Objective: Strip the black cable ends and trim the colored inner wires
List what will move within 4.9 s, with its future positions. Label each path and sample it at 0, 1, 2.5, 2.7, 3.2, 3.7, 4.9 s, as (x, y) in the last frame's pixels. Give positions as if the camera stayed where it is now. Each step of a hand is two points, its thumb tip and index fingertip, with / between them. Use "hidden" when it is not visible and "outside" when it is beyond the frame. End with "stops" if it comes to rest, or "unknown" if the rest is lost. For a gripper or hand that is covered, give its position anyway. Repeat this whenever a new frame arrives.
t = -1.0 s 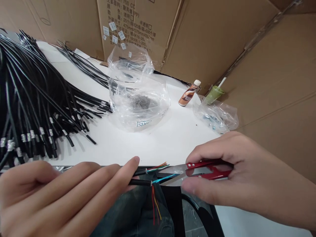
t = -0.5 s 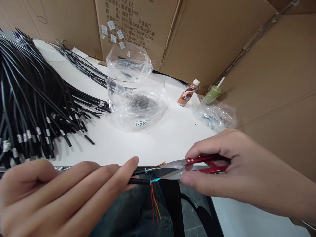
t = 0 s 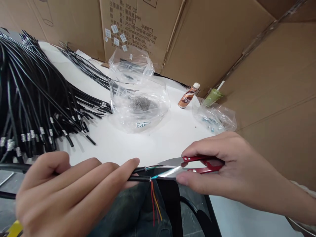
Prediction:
red-handled thread snips: (190, 165) (182, 174) (183, 166) (180, 164) (176, 164) (180, 170) (177, 170)
black cable with colored inner wires: (138, 178) (137, 182) (139, 176) (138, 174) (134, 169) (134, 172) (133, 182)
left hand: (124, 176)/(130, 166) (128, 180)/(134, 174) (129, 178)/(133, 175) (128, 177)/(133, 171) (124, 173)/(132, 170) (120, 178)/(131, 171) (120, 184)/(133, 182)
right hand: (173, 174)/(187, 176) (172, 191)/(181, 174) (171, 174)/(182, 167) (170, 174)/(178, 164) (165, 168)/(169, 168) (167, 175)/(173, 163) (169, 182)/(180, 163)

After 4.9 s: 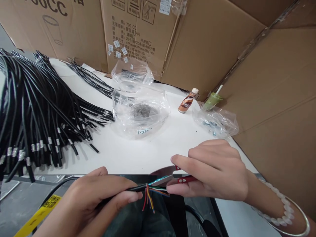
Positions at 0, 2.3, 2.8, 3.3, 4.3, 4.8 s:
red-handled thread snips: (177, 176) (185, 166) (165, 196) (166, 191) (143, 134) (138, 123)
black cable with colored inner wires: (136, 189) hidden (148, 195) (153, 189) (128, 165) (114, 152)
right hand: (169, 187)/(180, 169) (167, 177)/(185, 176) (170, 198)/(176, 201) (174, 203)/(180, 202) (113, 163)/(119, 154) (114, 144)/(132, 144)

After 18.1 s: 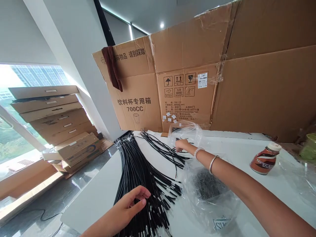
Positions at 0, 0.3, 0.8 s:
red-handled thread snips: (168, 135) (170, 143) (145, 188)
left hand: (148, 199)/(150, 200) (131, 170)/(130, 171) (130, 172)/(127, 167)
right hand: (169, 135)/(171, 134) (163, 148)/(167, 149) (145, 194)/(150, 190)

